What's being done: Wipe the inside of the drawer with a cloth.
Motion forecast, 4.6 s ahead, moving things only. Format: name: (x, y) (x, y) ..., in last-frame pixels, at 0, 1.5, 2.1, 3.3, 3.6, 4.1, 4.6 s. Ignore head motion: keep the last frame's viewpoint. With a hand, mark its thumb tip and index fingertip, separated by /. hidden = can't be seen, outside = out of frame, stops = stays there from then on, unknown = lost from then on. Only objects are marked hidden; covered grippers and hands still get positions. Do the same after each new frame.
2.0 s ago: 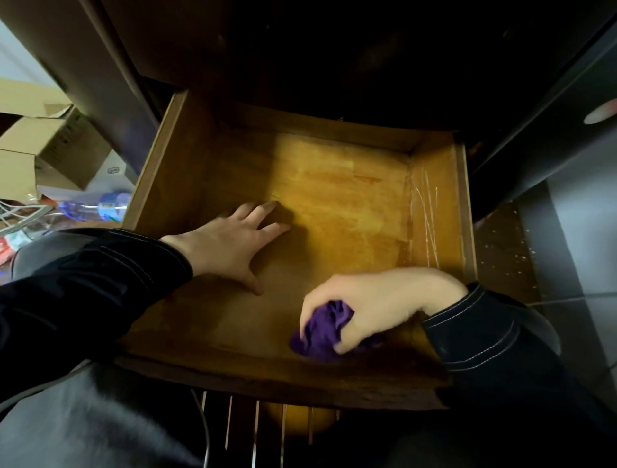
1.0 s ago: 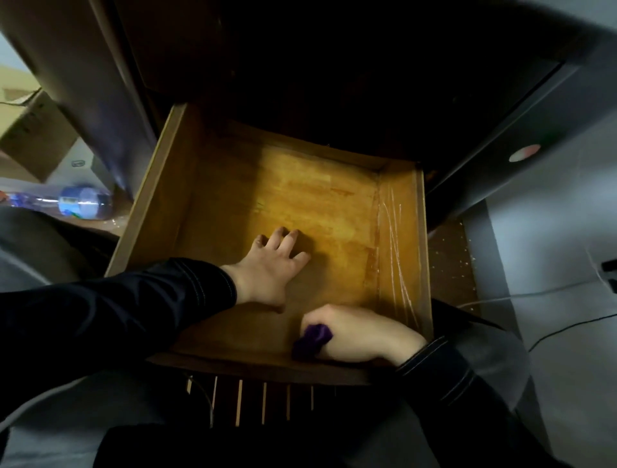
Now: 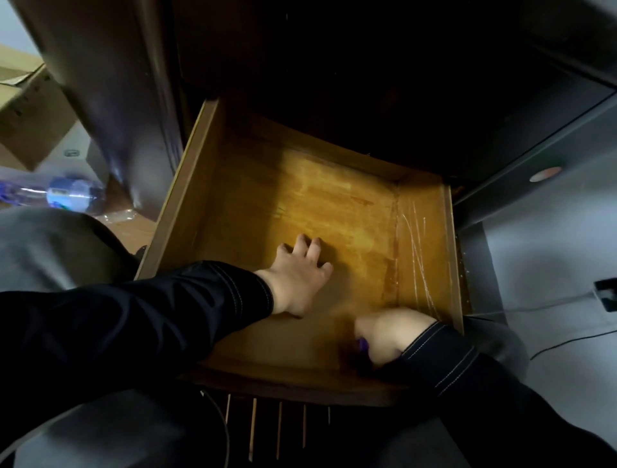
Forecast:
purple cloth: (362, 349) (396, 354) (387, 351) (367, 358) (377, 363) (375, 327) (374, 229)
left hand: (298, 300)/(325, 258) (411, 368)/(416, 365) (403, 366)/(408, 353) (373, 375)/(396, 370) (381, 377)/(401, 374) (385, 337)/(393, 324) (381, 224)/(376, 210)
right hand: (371, 357)/(361, 345) (407, 258)/(404, 262) (410, 256)/(406, 262) (411, 254)/(407, 260) (412, 254)/(408, 261) (430, 239)/(430, 216) (442, 216)/(449, 198)

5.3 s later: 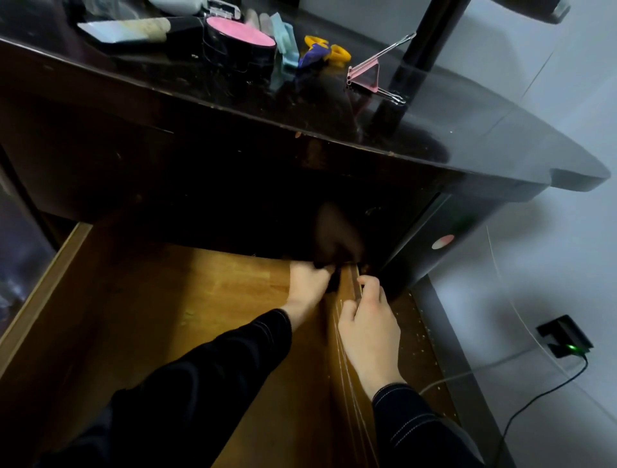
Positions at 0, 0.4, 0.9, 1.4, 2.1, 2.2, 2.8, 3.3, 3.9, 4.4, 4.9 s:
purple cloth: (333, 281) (331, 280) (324, 277) (327, 282) (319, 283) (323, 281) (320, 293) (321, 289) (336, 284) (338, 283) (338, 288)
left hand: (330, 267)/(332, 263) (332, 265)/(327, 257) (330, 284)/(334, 273) (335, 289)/(339, 274) (310, 303)/(318, 274) (314, 287)/(319, 268) (315, 312)/(317, 286) (320, 306)/(324, 288) (338, 289)/(339, 271) (338, 292)/(346, 273) (343, 288)/(345, 269)
right hand: (354, 300)/(358, 279) (355, 299)/(359, 279) (353, 298)/(358, 278) (353, 299)/(358, 279) (354, 298)/(359, 279) (354, 298)/(359, 278) (353, 296)/(359, 277) (361, 294)/(360, 277) (367, 294)/(359, 279) (372, 297)/(358, 295) (374, 296)/(359, 293)

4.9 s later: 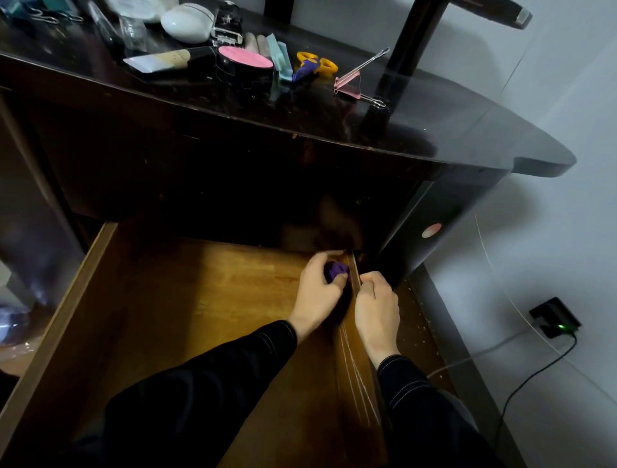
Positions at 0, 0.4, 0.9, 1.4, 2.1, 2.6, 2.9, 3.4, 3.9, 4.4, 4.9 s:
purple cloth: (336, 276) (337, 277) (343, 277) (335, 301) (330, 304) (330, 315) (341, 291) (340, 297) (330, 330) (333, 340) (339, 336)
left hand: (341, 275)/(342, 258) (344, 275)/(348, 266) (349, 274)/(349, 261) (341, 301)/(340, 288) (336, 306)/(327, 286) (337, 318)/(329, 296) (349, 293)/(341, 270) (345, 305)/(337, 280) (330, 343)/(331, 317) (328, 355)/(334, 329) (336, 342)/(340, 319)
right hand: (369, 281)/(356, 279) (369, 281)/(356, 279) (369, 281)/(355, 279) (369, 281)/(356, 279) (369, 283)/(356, 280) (366, 281)/(353, 281) (368, 302)/(353, 295) (369, 303)/(353, 308) (370, 304)/(353, 315) (368, 303)/(352, 311) (369, 304)/(353, 310)

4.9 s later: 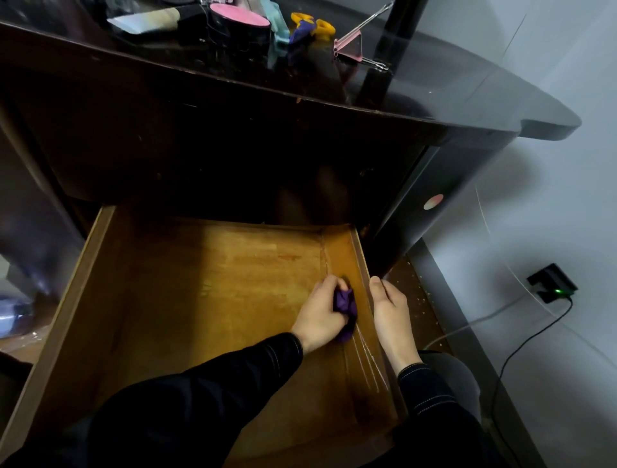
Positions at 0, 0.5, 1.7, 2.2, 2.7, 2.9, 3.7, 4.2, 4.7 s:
purple cloth: (345, 309) (354, 294) (343, 330) (347, 332) (358, 324) (355, 322) (357, 332) stops
left hand: (343, 315)/(345, 293) (361, 299)/(357, 276) (348, 333)/(341, 311) (351, 347)/(346, 315) (364, 342)/(358, 307) (359, 336)/(354, 306) (356, 351)/(354, 317) (362, 359)/(360, 325) (361, 355)/(357, 322)

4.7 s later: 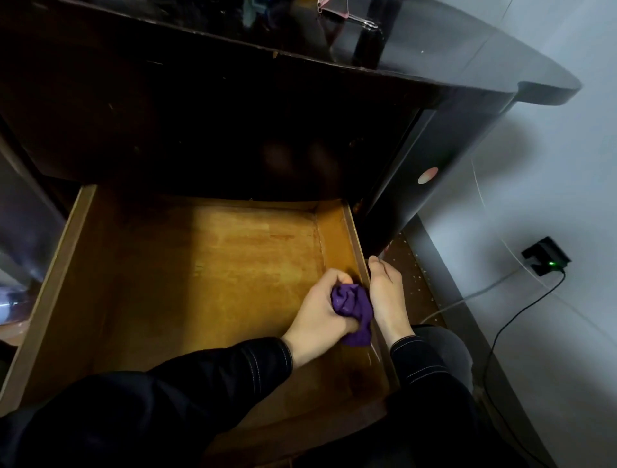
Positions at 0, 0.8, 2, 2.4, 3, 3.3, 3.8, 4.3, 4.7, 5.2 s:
purple cloth: (352, 310) (359, 331) (371, 356) (372, 348) (322, 235) (317, 237) (333, 376) (367, 364) (371, 362) (345, 250)
left hand: (354, 329)/(349, 297) (364, 351)/(357, 315) (379, 378)/(371, 342) (379, 364)/(374, 333) (319, 247)/(316, 228) (315, 250)/(317, 229) (320, 390)/(344, 374) (369, 380)/(367, 352) (376, 375)/(367, 350) (353, 260)/(339, 223)
right hand: (370, 256)/(358, 261) (370, 255)/(355, 264) (371, 256)/(355, 266) (370, 257)/(356, 270) (371, 255)/(359, 259) (371, 254)/(358, 256) (371, 256)/(359, 260) (370, 256)/(356, 262) (370, 255)/(358, 266) (381, 210)/(350, 212)

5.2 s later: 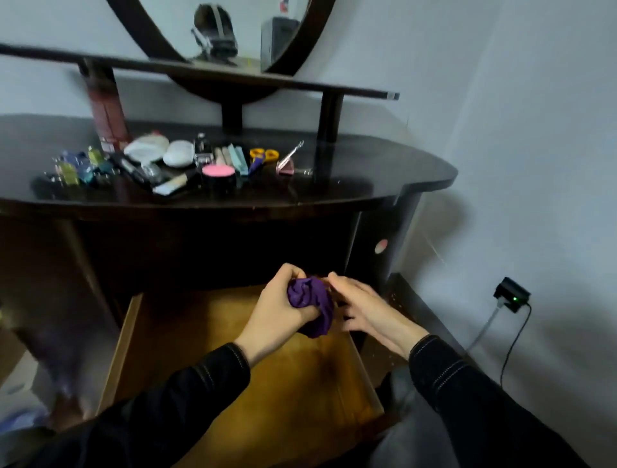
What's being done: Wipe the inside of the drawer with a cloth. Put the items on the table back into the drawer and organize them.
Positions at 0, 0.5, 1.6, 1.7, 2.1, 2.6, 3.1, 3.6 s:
purple cloth: (311, 304) (332, 225) (357, 164) stops
pink bottle with dark cap: (108, 114) (108, 114) (108, 114) (108, 114) (108, 114) (109, 120) (108, 95) (67, 108)
left hand: (319, 310)/(305, 288) (302, 201)/(289, 199) (293, 193)/(280, 197) (289, 197)/(280, 198) (187, 125)/(194, 129) (125, 110)/(80, 103) (130, 80)/(109, 72) (54, 65)/(61, 84)
right hand: (328, 275)/(314, 281) (340, 218)/(336, 219) (318, 159)/(325, 163) (310, 132)/(313, 152) (284, 159)/(290, 169) (280, 162)/(287, 170) (276, 163)/(283, 173) (159, 118)/(168, 120)

